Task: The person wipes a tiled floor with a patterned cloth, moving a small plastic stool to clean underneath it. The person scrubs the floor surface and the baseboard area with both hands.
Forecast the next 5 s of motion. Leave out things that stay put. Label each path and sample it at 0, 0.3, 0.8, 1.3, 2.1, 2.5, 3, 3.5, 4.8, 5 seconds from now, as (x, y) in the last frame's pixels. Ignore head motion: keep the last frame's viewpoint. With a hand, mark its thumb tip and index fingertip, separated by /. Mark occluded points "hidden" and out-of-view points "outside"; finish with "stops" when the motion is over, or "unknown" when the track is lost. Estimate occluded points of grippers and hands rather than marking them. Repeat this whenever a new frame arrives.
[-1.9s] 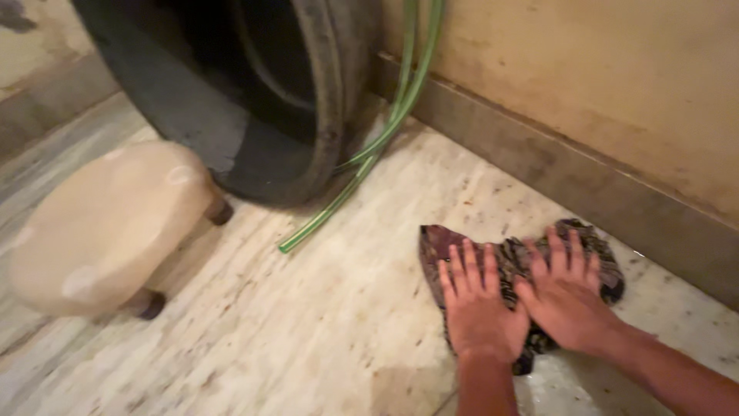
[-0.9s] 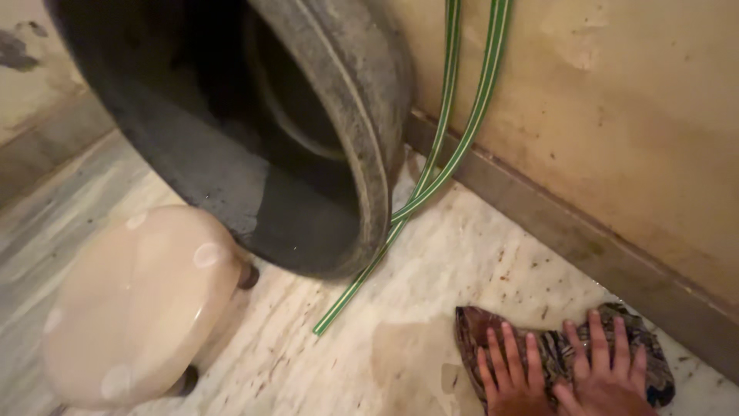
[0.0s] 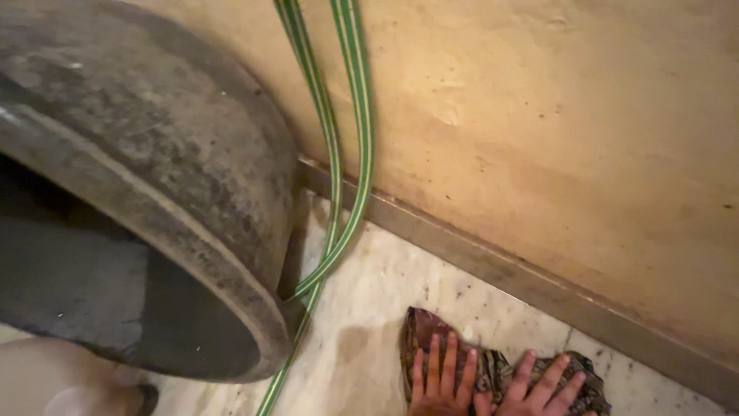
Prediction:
dark patterned cloth: (494, 372) (491, 368) (510, 363) (506, 370) (530, 391) outside outside (642, 415) (627, 394) (620, 392)
left hand: (482, 384)/(468, 344) (475, 387)/(469, 337) (503, 385)/(491, 319) (508, 385)/(488, 320) (547, 409)/(506, 344) outside outside/(694, 401) outside/(597, 349) (629, 413)/(584, 336) (618, 415)/(574, 337)
right hand: (481, 373)/(534, 346) (479, 371)/(546, 349) (513, 369)/(583, 354) (512, 375)/(577, 353) (550, 400)/(573, 363) outside outside (629, 406)/(722, 411) (624, 391)/(707, 390) (621, 391)/(706, 387)

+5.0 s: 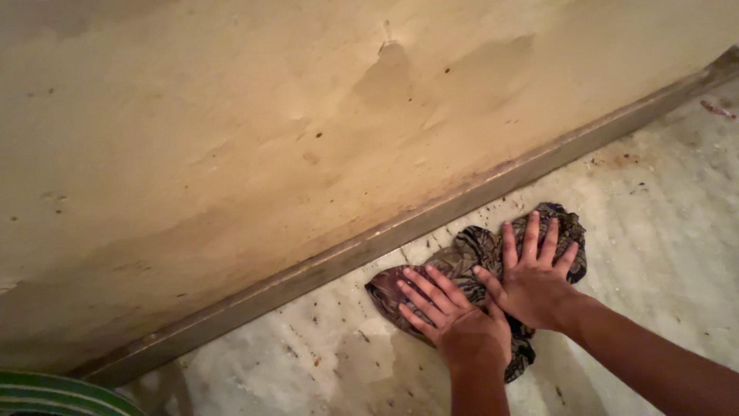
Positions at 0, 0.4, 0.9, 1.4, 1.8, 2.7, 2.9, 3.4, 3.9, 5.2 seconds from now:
dark patterned cloth: (478, 277) (483, 273) (485, 279) (511, 386) outside (463, 280) (462, 276) (469, 295) (509, 395) (472, 277)
left hand: (489, 297)/(425, 270) (488, 286)/(422, 261) (488, 288)/(423, 266) outside/(454, 372) outside (466, 296)/(416, 257) (463, 292)/(417, 254) (472, 313)/(425, 273) outside/(463, 374) (479, 287)/(430, 244)
right hand: (479, 274)/(511, 223) (480, 273)/(511, 217) (480, 270)/(516, 225) (508, 378)/(534, 317) outside/(556, 379) (459, 269)/(500, 226) (457, 264)/(499, 220) (470, 290)/(505, 244) (509, 388)/(547, 341) (475, 269)/(511, 227)

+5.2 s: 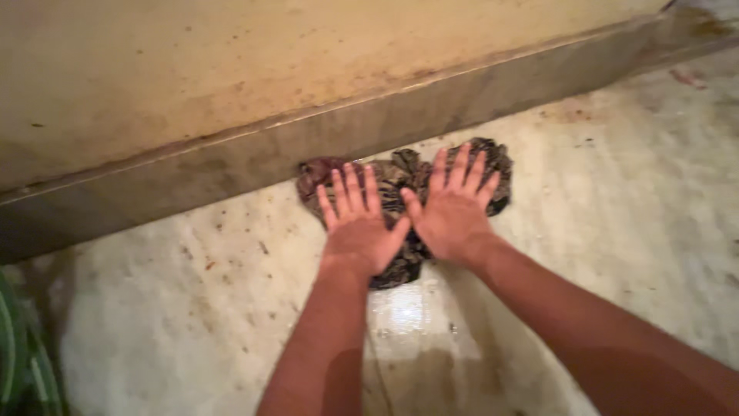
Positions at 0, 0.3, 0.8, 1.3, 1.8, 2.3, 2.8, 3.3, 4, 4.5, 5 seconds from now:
dark patterned cloth: (404, 202) (410, 208) (444, 279) (447, 301) (418, 202) (418, 186) (356, 227) (252, 317) (552, 287) (553, 258) (406, 205)
left hand: (410, 211)/(363, 166) (414, 218)/(368, 165) (451, 297)/(396, 238) (456, 315)/(400, 255) (425, 205)/(374, 164) (419, 193)/(374, 156) (351, 240)/(317, 193) (274, 341)/(198, 331) (573, 306)/(500, 275) (536, 271)/(520, 206) (399, 222)/(371, 168)
right hand: (406, 192)/(448, 151) (421, 216)/(461, 175) (453, 295)/(493, 244) (458, 309)/(492, 253) (426, 203)/(459, 158) (423, 187)/(454, 144) (355, 234)/(394, 186) (270, 335)/(264, 264) (573, 309)/(572, 239) (545, 272)/(601, 243) (402, 214)/(437, 167)

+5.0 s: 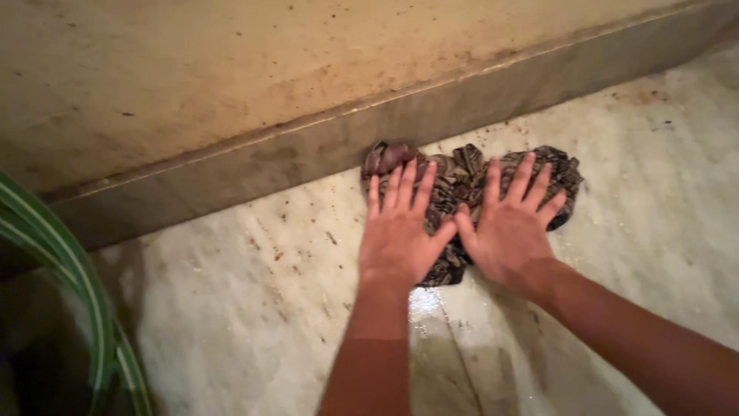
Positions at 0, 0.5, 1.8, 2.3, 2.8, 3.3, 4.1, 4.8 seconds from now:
dark patterned cloth: (464, 201) (464, 228) (485, 285) (470, 170) (479, 170) (482, 185) (639, 331) (627, 179)
left hand: (457, 219)/(428, 159) (461, 248)/(415, 193) (482, 308)/(437, 243) (468, 186)/(426, 138) (484, 192)/(434, 139) (492, 213)/(443, 152) (656, 378)/(596, 287) (636, 206)/(595, 139)
right hand: (457, 210)/(499, 160) (465, 243)/(497, 187) (478, 294)/(522, 240) (465, 177)/(505, 128) (460, 181)/(501, 136) (471, 202)/(513, 143) (623, 354)/(665, 282) (611, 189)/(665, 136)

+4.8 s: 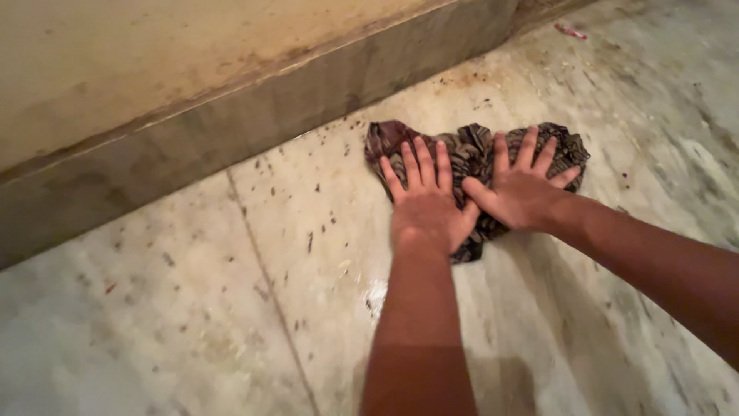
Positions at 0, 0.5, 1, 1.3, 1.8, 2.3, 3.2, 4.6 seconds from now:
dark patterned cloth: (473, 176) (488, 164) (487, 167) (479, 167) (473, 157) (475, 158) (346, 200) (256, 283)
left hand: (477, 199)/(437, 143) (479, 190)/(464, 124) (480, 196)/(466, 123) (475, 194)/(460, 122) (472, 181)/(450, 120) (474, 182)/(447, 122) (338, 224)/(311, 171) (266, 319)/(210, 266)
right hand: (465, 186)/(505, 135) (468, 173)/(522, 129) (472, 178)/(526, 132) (470, 178)/(518, 133) (469, 173)/(509, 126) (471, 170)/(507, 123) (336, 215)/(377, 164) (262, 307)/(283, 229)

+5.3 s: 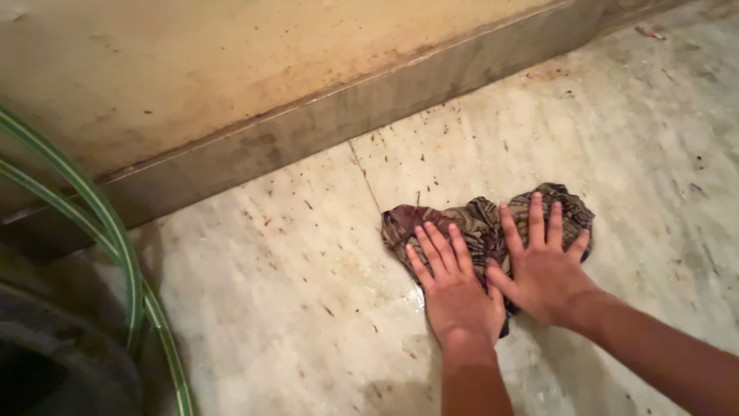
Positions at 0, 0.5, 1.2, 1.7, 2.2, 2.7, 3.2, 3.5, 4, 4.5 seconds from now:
dark patterned cloth: (487, 247) (494, 177) (492, 129) (501, 127) (490, 130) (366, 182) (268, 245) (311, 273) (486, 242) (544, 220)
left hand: (492, 270)/(447, 222) (501, 200)/(460, 157) (497, 145)/(459, 108) (504, 147)/(470, 103) (487, 146)/(472, 97) (367, 206)/(338, 158) (291, 263)/(228, 255) (339, 283)/(276, 288) (526, 270)/(454, 239) (522, 232)/(508, 180)
right hand: (486, 268)/(503, 203) (492, 196)/(516, 137) (486, 139)/(516, 89) (504, 134)/(526, 89) (490, 134)/(530, 100) (366, 189)/(397, 147) (282, 252)/(278, 200) (329, 283)/(301, 229) (512, 263)/(492, 196) (527, 228)/(581, 201)

